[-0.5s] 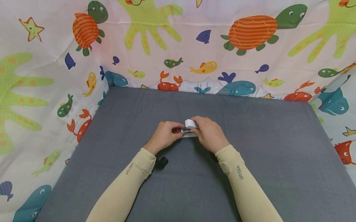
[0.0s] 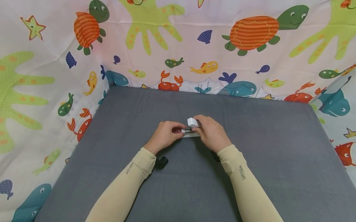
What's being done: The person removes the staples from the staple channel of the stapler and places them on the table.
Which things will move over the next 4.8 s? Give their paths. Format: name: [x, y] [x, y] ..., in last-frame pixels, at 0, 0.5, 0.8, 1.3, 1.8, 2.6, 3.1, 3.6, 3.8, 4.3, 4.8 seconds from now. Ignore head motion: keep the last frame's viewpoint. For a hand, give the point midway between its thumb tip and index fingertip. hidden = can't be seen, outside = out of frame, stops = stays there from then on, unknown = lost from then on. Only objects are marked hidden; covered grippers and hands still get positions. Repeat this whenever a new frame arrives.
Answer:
white stapler: [192, 129] [193, 129] [193, 129] [196, 129] [197, 129] [200, 129] [202, 129] [203, 129] [204, 129] stops
right hand: [194, 124] [196, 124] [197, 123] [199, 123] [201, 122] [206, 121] [210, 121] [212, 121] [214, 121] [217, 122] [220, 120]

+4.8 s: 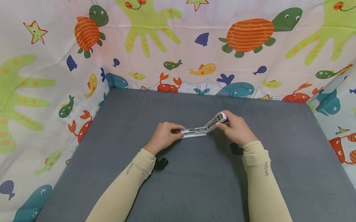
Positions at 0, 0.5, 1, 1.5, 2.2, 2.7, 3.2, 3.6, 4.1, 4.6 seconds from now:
right hand: [218, 121] [222, 120] [224, 122] [224, 124] [210, 119] [190, 130] stops

